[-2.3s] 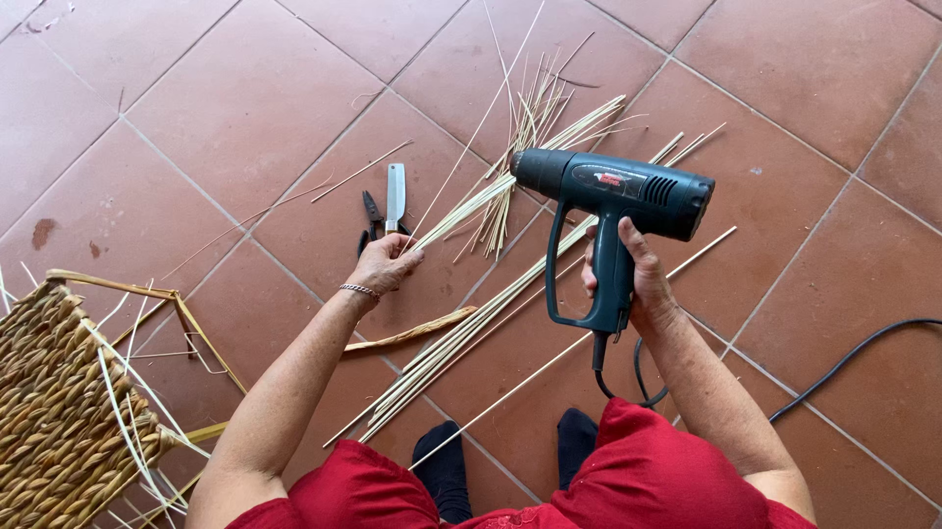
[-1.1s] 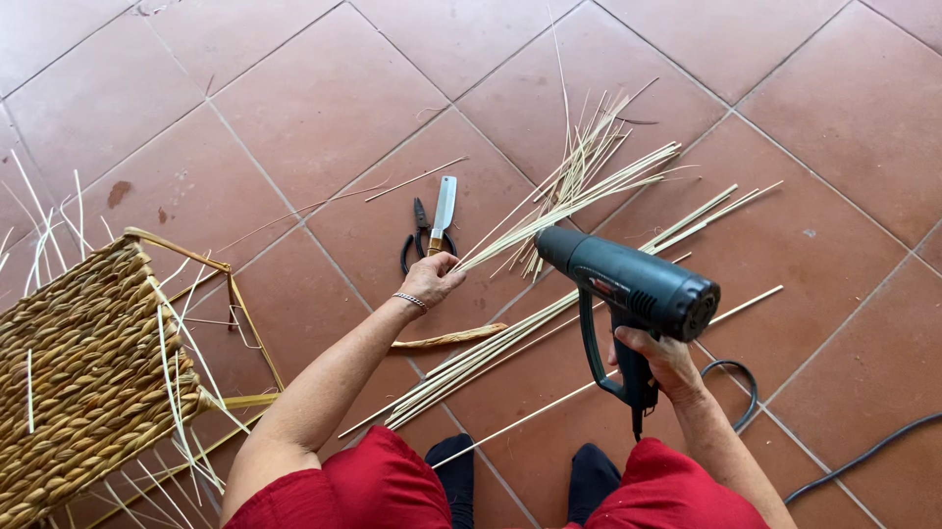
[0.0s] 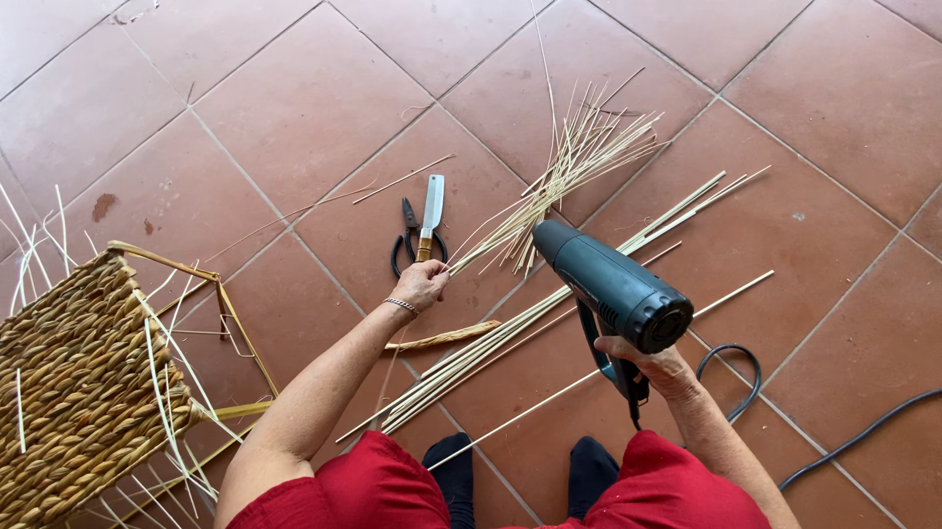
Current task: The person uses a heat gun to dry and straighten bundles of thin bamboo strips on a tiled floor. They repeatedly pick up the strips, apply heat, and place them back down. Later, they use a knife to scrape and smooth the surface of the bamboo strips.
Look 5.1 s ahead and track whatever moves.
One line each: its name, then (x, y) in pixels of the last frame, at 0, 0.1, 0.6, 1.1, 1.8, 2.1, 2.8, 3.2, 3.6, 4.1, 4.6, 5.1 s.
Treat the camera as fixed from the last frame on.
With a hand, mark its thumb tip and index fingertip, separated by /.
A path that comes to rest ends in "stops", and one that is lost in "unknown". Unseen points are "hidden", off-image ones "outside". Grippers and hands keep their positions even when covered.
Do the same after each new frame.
teal heat gun: (611, 297) (608, 299) (616, 294) (621, 296) (648, 275) (663, 277) (630, 281) (622, 277) (658, 234) (657, 231) (639, 234) (638, 238)
bundle of long thin bamboo strips: (508, 232) (505, 233) (499, 241) (510, 235) (501, 239) (499, 243) (493, 242) (501, 238) (503, 244) (510, 255) (495, 265) (495, 265)
left hand: (447, 273)/(451, 274) (447, 273)/(451, 274) (452, 275)/(452, 279) (450, 271)/(451, 275) (443, 270)/(447, 269) (444, 270)/(441, 271) (442, 273)/(437, 274) (440, 279)/(439, 283) (437, 289)/(436, 284) (467, 301)/(462, 271) (609, 350)/(605, 310) (610, 339)/(604, 319)
right hand: (602, 347)/(609, 325) (603, 351)/(608, 325) (617, 336)/(607, 313) (621, 332)/(611, 312) (680, 299)/(632, 291) (671, 314)/(652, 294) (622, 323)/(622, 303) (612, 316)/(621, 292) (664, 270)/(638, 256) (661, 267)/(647, 241) (625, 273)/(635, 240) (621, 275)/(634, 247)

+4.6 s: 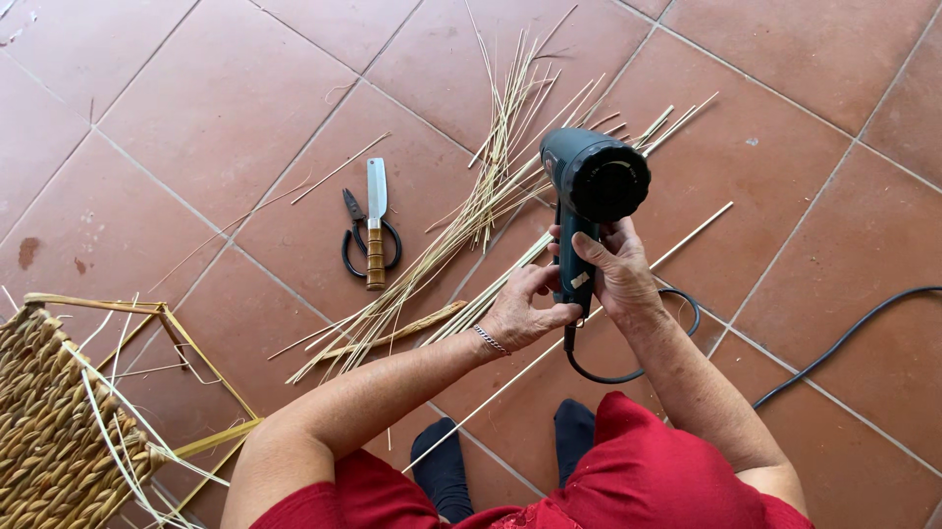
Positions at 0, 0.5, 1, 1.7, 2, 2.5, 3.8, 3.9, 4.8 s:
teal heat gun: (589, 191) (587, 196) (606, 173) (584, 185) (587, 184) (569, 191) (573, 220) (578, 221) (571, 141)
bundle of long thin bamboo strips: (449, 242) (449, 242) (449, 242) (449, 242) (449, 242) (449, 242) (446, 234) (450, 235) (435, 221)
left hand: (574, 317)/(567, 275) (572, 306)/(566, 285) (564, 302)/(572, 285) (567, 315)/(554, 299) (565, 295)/(561, 295) (567, 325)/(534, 298) (425, 286)/(406, 261) (422, 282)/(409, 265) (400, 257)/(404, 257)
right hand: (577, 236)/(586, 198) (573, 239)/(586, 206) (604, 211)/(600, 199) (575, 227)/(580, 208) (569, 231)/(587, 202) (548, 259)/(545, 232) (566, 268)/(568, 255) (568, 267)/(569, 261) (562, 195)/(567, 185)

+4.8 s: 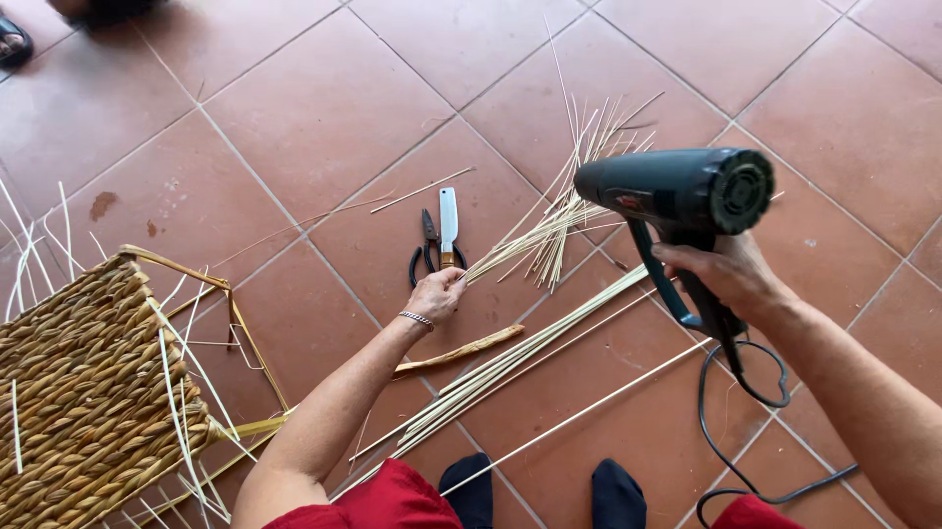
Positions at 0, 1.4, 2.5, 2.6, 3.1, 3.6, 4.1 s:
teal heat gun: (677, 206) (691, 222) (645, 244) (612, 263) (670, 230) (601, 270) (670, 229)
bundle of long thin bamboo strips: (508, 253) (492, 242) (482, 240) (488, 236) (482, 242) (481, 259) (478, 245)
left hand: (464, 280)/(465, 281) (448, 274)/(452, 281) (438, 277)/(447, 278) (447, 269)/(451, 276) (446, 272)/(447, 276) (443, 284)/(446, 288) (434, 280)/(435, 295)
right hand: (659, 254)/(663, 245) (669, 259)/(673, 242) (638, 289)/(633, 268) (612, 309)/(610, 299) (650, 265)/(652, 253) (604, 314)/(599, 303) (650, 269)/(651, 254)

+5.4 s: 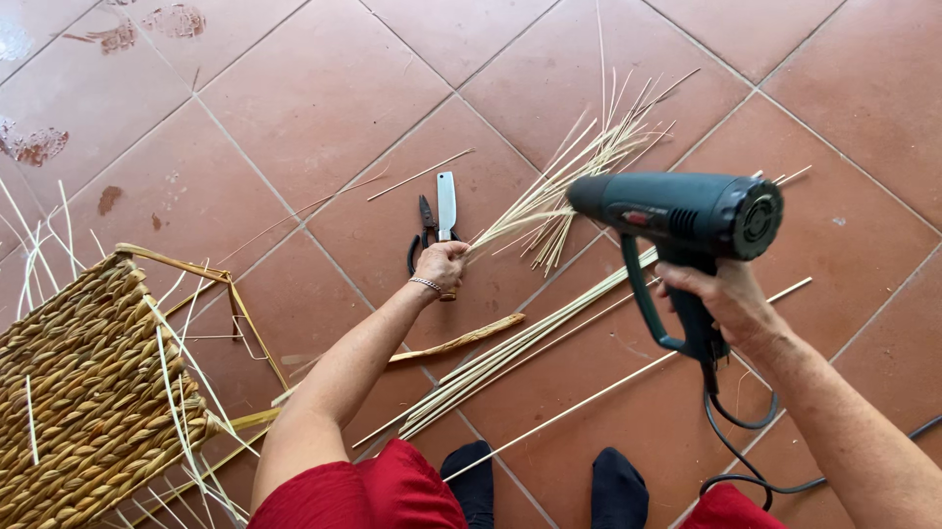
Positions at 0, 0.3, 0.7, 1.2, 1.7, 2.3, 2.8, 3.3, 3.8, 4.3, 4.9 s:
teal heat gun: (677, 225) (631, 264) (669, 236) (697, 222) (712, 226) (775, 238) (720, 262) (709, 264) (706, 252) (695, 223) (616, 296)
bundle of long thin bamboo strips: (493, 232) (505, 250) (498, 243) (498, 217) (538, 241) stops
bundle of short thin bamboo strips: (567, 198) (567, 198) (567, 198) (567, 198) (567, 198) (567, 198) (654, 10) (637, 47) (604, 51) (579, 90) (512, 225)
left hand: (470, 257)/(473, 257) (481, 280)/(479, 270) (461, 276)/(462, 269) (469, 244)/(472, 247) (500, 286)/(504, 267) (504, 275)/(506, 265) (573, 176)/(563, 173) (528, 193)/(531, 194) (554, 175)/(544, 139) (529, 174)/(528, 169) (485, 281)/(488, 286)
right hand: (662, 270)/(660, 255) (629, 308)/(627, 299) (657, 282)/(658, 271) (676, 264)/(678, 253) (702, 274)/(702, 273) (754, 285)/(755, 273) (716, 308)/(724, 303) (705, 301)/(714, 304) (700, 296)/(708, 289) (689, 269)/(686, 259) (630, 352)/(623, 324)

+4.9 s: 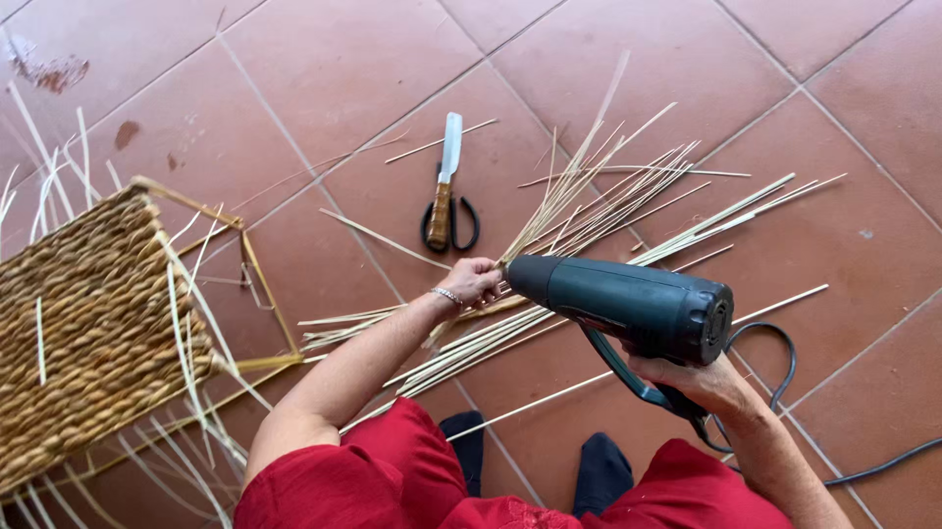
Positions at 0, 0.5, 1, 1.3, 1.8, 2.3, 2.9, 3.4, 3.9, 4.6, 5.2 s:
teal heat gun: (626, 309) (654, 308) (708, 333) (636, 334) (642, 334) (679, 318) (617, 309) (664, 298) (702, 295) (665, 328) (742, 303)
bundle of long thin bamboo strips: (567, 242) (567, 242) (567, 242) (567, 242) (518, 261) (536, 225) (555, 220) (555, 220) (555, 220) (585, 234) (613, 137)
bundle of short thin bamboo strips: (527, 235) (539, 220) (588, 225) (550, 216) (512, 257) (516, 230) (412, 195) (405, 213) stops
left hand: (498, 275)/(501, 280) (525, 279)/(508, 263) (535, 273)/(533, 270) (510, 281)/(502, 244) (474, 302)/(467, 275) (501, 279)/(485, 255) (401, 231)/(401, 233) (448, 282)/(441, 272) (517, 275)/(501, 237) (546, 256)/(543, 248) (597, 114)/(590, 132)
right hand: (633, 365)/(629, 337) (647, 361)/(652, 341) (690, 381)/(696, 371) (637, 385)/(639, 353) (633, 381)/(637, 359) (653, 366)/(661, 349) (605, 357)/(612, 340) (646, 348)/(651, 328) (673, 341)/(682, 321) (653, 377)/(667, 344) (712, 350)/(721, 333)

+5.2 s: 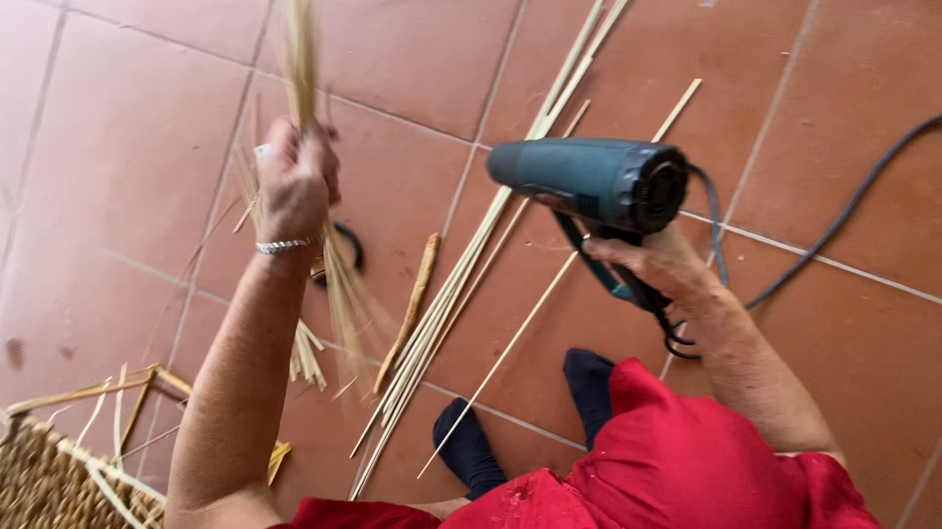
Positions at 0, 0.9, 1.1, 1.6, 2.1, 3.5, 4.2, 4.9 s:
teal heat gun: (592, 188) (589, 218) (585, 215) (561, 227) (548, 209) (578, 179) (557, 181) (566, 181)
bundle of long thin bamboo strips: (312, 154) (194, 170) (201, 232) (377, 255) (375, 254) (367, 251) (360, 277) (360, 277)
left hand: (312, 122)/(330, 138) (192, 116)/(200, 109) (212, 184)/(246, 156) (395, 200)/(414, 202) (394, 211)/(402, 215) (457, 153)/(461, 148) (439, 150)/(443, 158) (440, 139)/(441, 141)
right hand: (591, 250)/(592, 227) (599, 278)/(594, 257) (591, 281)/(585, 252) (569, 283)/(566, 241) (553, 260)/(552, 224) (573, 241)/(583, 224) (557, 239)/(562, 223) (566, 238)/(571, 226)

